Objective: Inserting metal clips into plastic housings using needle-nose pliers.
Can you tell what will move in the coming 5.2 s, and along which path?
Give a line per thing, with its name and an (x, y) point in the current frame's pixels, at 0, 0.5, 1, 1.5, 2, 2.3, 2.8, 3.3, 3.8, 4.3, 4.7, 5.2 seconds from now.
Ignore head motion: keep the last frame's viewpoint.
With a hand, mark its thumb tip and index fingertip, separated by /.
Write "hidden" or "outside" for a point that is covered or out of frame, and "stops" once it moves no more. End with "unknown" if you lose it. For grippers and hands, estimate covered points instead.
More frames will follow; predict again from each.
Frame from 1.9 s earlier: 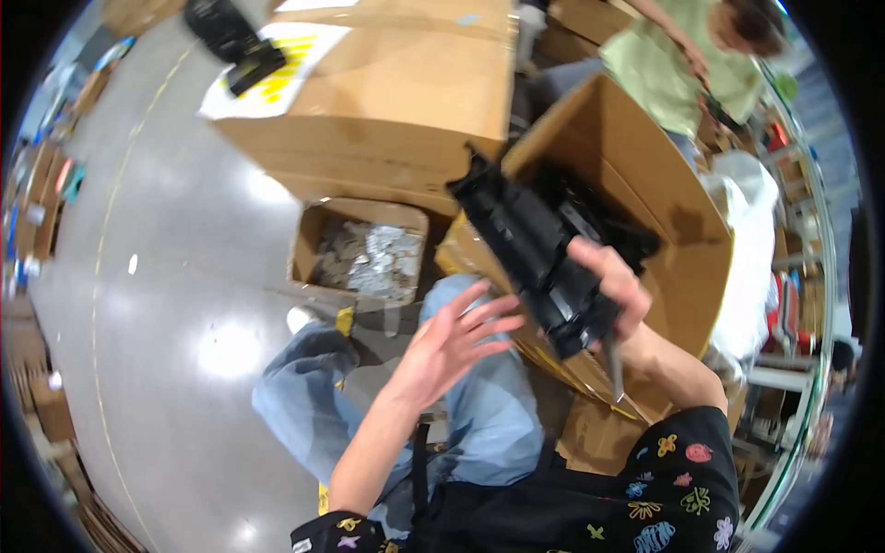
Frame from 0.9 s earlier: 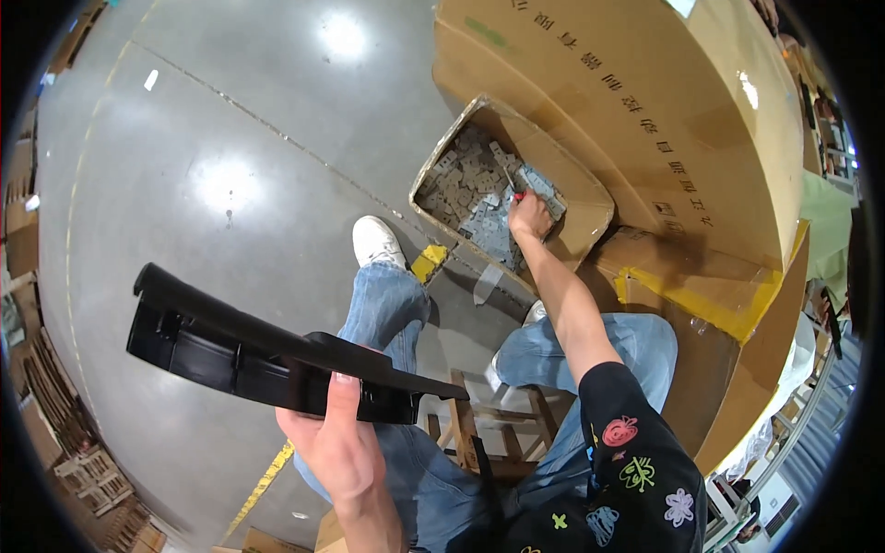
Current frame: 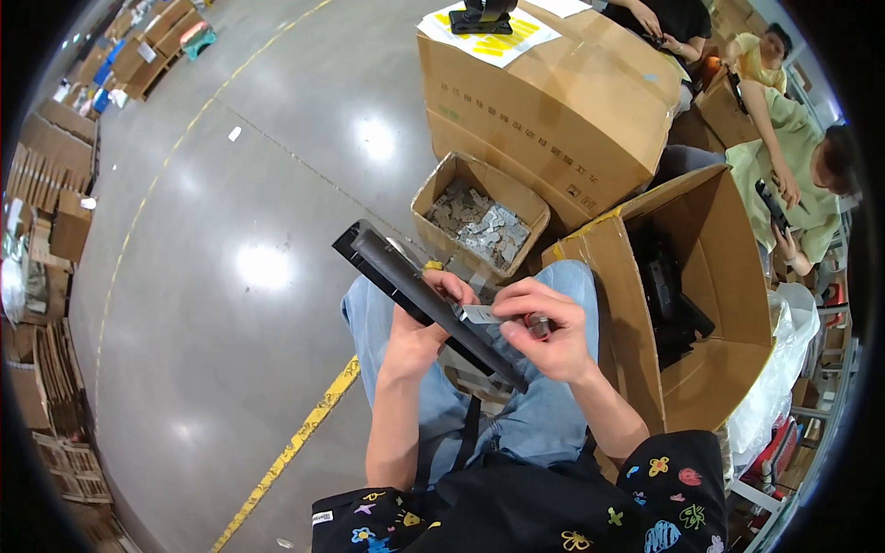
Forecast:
red and black needle-nose pliers: (538, 325) (555, 364) (559, 325) (518, 377) (524, 386) (517, 389) (518, 397) (522, 399) (511, 408) (523, 349) (528, 434) (525, 415)
black plastic housing: (422, 300) (444, 345) (421, 305) (445, 285) (455, 283) (435, 294) (430, 308) (449, 303) (410, 333) (414, 312) (373, 325) (395, 327)
small silver metal clip: (480, 314) (493, 347) hidden hidden hidden hidden hidden hidden hidden hidden hidden hidden
left hand: (465, 314)/(454, 292) (482, 368)/(491, 334) (446, 310)/(447, 297) (476, 318)/(475, 309) (482, 325)/(479, 321) (475, 332)/(472, 327) (470, 344)/(466, 334) (467, 349)/(455, 340) (462, 358)/(456, 344) (439, 345)/(427, 333) (426, 359)/(414, 345) (443, 367)/(433, 353)
right hand: (506, 328)/(498, 314) (519, 363)/(516, 354) (553, 376)/(570, 348) (548, 464)/(518, 419) (569, 449)/(522, 425) (545, 440)/(521, 434) (550, 448)/(516, 415) (563, 409)/(496, 409) (535, 439)/(494, 419) (557, 370)/(536, 336) (606, 465)/(551, 465) (618, 402)/(521, 438)

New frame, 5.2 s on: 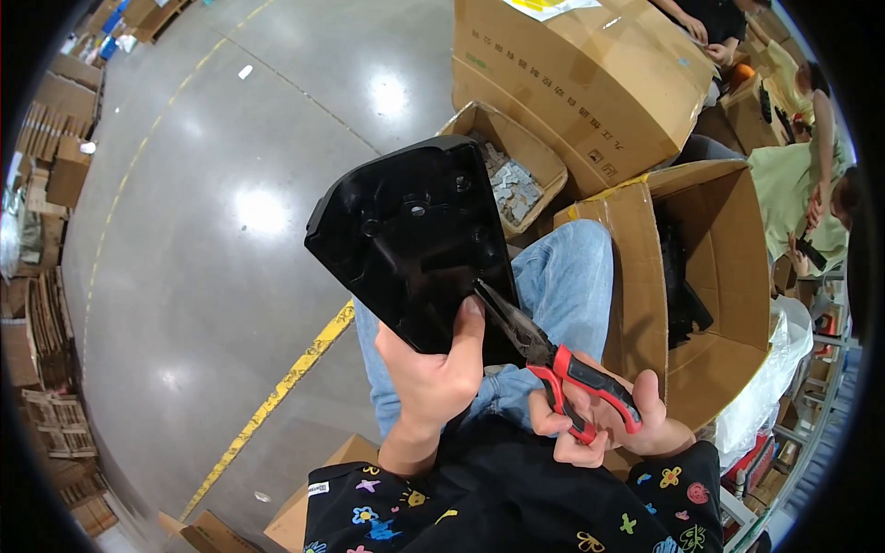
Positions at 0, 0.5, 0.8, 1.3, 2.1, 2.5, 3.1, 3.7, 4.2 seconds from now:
red and black needle-nose pliers: (555, 365) (563, 365) (570, 365) (580, 358) (596, 338) (524, 368) (519, 375) (520, 386) (525, 415)
black plastic housing: (419, 249) (452, 258) (463, 265) (361, 272) (462, 271) (456, 232) (490, 231) (461, 241) (450, 247)
left hand: (469, 301)/(460, 282) (472, 300)/(460, 287) (487, 309)/(461, 287) (420, 288)/(410, 276) (385, 281)/(448, 245) (406, 288)/(477, 231) (447, 315)/(473, 237) (432, 335)/(431, 263) (419, 378)/(487, 281)
right hand: (657, 358)/(544, 392) (645, 368)/(584, 404) (626, 408)/(590, 412) (576, 435)/(582, 383) (667, 445)/(590, 374) (606, 452)/(522, 408) (568, 430)/(537, 421) (567, 440)/(555, 405) (593, 464)/(494, 434)

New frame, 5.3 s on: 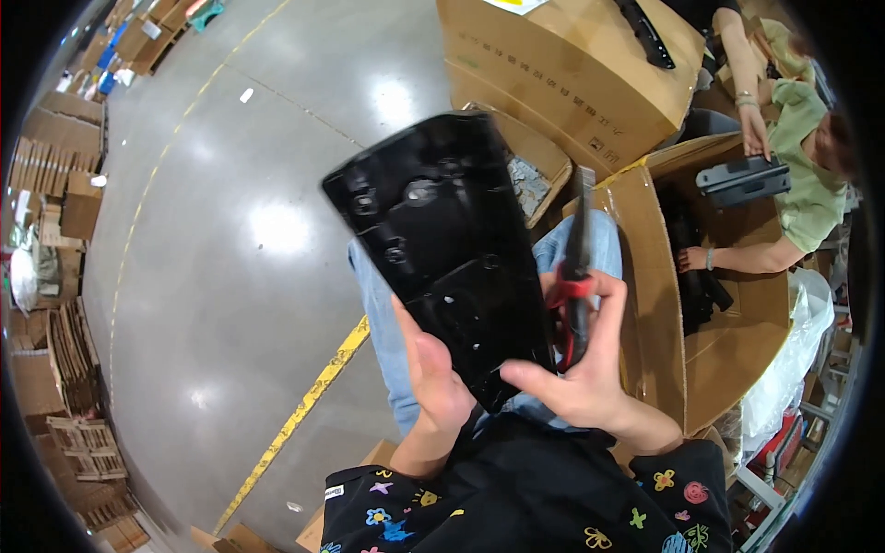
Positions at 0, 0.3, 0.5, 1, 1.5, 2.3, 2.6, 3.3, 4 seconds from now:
red and black needle-nose pliers: (575, 283) (589, 285) (595, 287) (600, 289) (595, 286) (609, 252) (611, 237) (588, 177) (724, 155)
black plastic housing: (449, 256) (490, 249) (500, 251) (500, 251) (499, 252) (519, 216) (533, 210) (536, 177) (653, 52)
left hand: (394, 338)/(445, 258) (484, 324)/(450, 255) (497, 328)/(441, 258) (498, 333)/(428, 274) (490, 333)/(416, 271) (536, 317)/(514, 254) (539, 300)/(522, 241) (538, 205)/(512, 175) (451, 235)/(451, 238)
right hand: (504, 365)/(570, 285) (552, 335)/(590, 286) (555, 338)/(595, 287) (558, 340)/(596, 287) (556, 337)/(592, 287) (578, 297)/(613, 253) (580, 285)/(612, 242) (586, 231)/(605, 191) (708, 152)/(722, 157)

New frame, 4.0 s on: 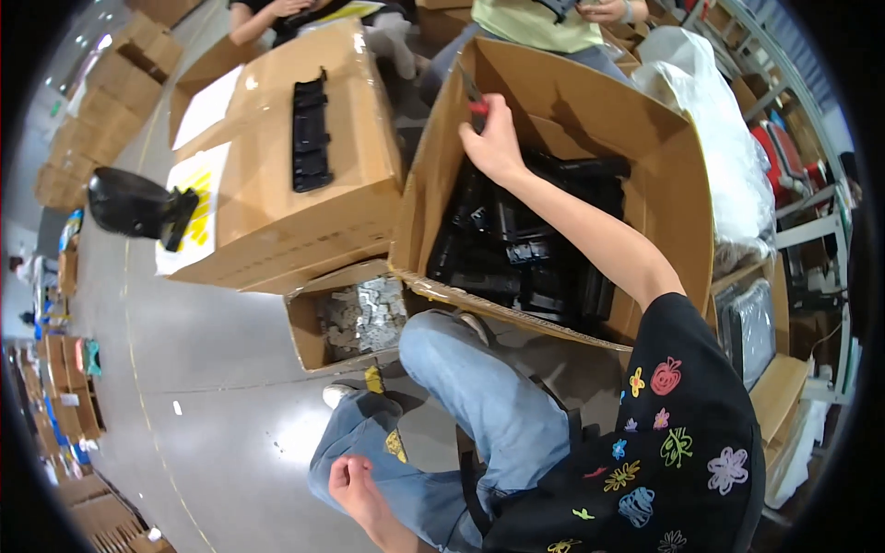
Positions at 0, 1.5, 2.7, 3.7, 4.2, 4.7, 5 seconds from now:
red and black needle-nose pliers: (477, 106) (292, 288) (330, 375) (465, 490) (446, 513) (464, 514) (458, 520)
black plastic housing: hidden (281, 431) (292, 448) (356, 475) (341, 493) (342, 511) (339, 513)
left hand: (355, 458)/(358, 458) (284, 461)/(285, 413) (304, 441)/(296, 433) (369, 473)/(368, 467) (378, 503)/(372, 499) (380, 518)/(375, 515) (381, 519)/(370, 517)
right hand: (461, 126)/(479, 108) (302, 318)/(294, 300) (317, 402)/(317, 397) (520, 536)/(500, 511) outside/(479, 528) (499, 546)/(489, 529) outside/(474, 521)

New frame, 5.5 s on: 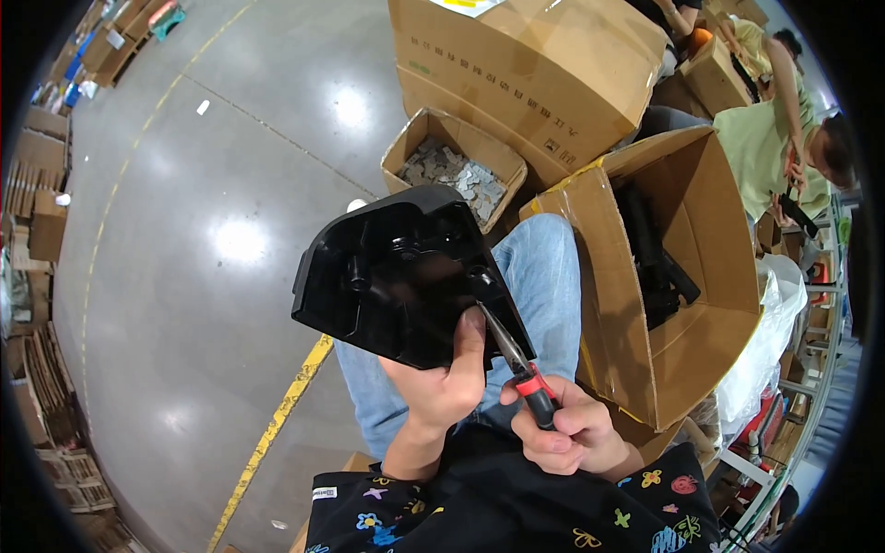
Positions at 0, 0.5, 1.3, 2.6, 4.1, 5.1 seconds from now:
red and black needle-nose pliers: (527, 379) (538, 317) (690, 163) (500, 374) (493, 421) (577, 298)
black plastic housing: (408, 283) (422, 251) (501, 326) (467, 232) (424, 256) (394, 241)
left hand: (466, 308)/(460, 293) (454, 297)/(439, 282) (394, 303)/(466, 283) (413, 318)/(437, 248) (393, 375)/(423, 291) (357, 326)/(416, 237)
right hand: (565, 417)/(493, 393) (574, 335)/(549, 296) (693, 205)/(673, 179) (562, 433)/(509, 429) (568, 459)/(462, 437) (523, 350)/(558, 256)

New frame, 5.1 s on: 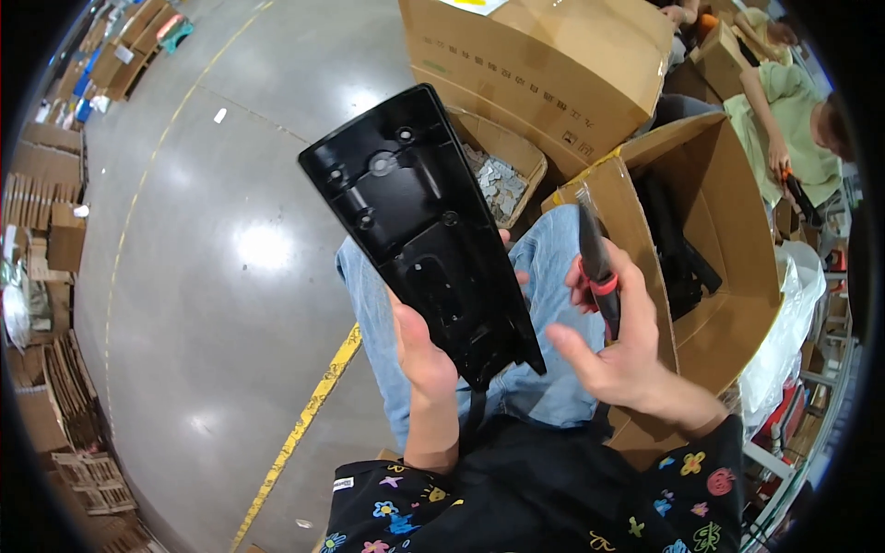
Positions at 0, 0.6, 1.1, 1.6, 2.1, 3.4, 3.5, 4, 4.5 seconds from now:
red and black needle-nose pliers: (602, 281) (603, 295) (607, 308) (601, 307) (594, 263) (616, 266) (623, 269) (716, 278) (550, 177)
black plastic housing: (422, 235) (504, 237) (499, 246) (491, 245) (493, 226) (603, 32) (603, 32) hidden hidden
black plastic housing: hidden hidden hidden hidden hidden hidden hidden (693, 217) (392, 125)
left hand: (391, 313)/(445, 227) (492, 332)/(430, 259) (494, 341)/(412, 290) (487, 341)/(403, 299) (510, 304)/(443, 230) (478, 248)/(478, 242) (480, 250)/(481, 242) (498, 231)/(502, 250) (413, 127)/(410, 116)
right hand: (551, 334)/(581, 240) (563, 347)/(577, 277) (565, 352)/(582, 282) (562, 351)/(578, 284) (568, 305)/(580, 243) (619, 273)/(629, 256) (624, 275)/(630, 262) (699, 269)/(700, 274) (523, 179)/(528, 172)

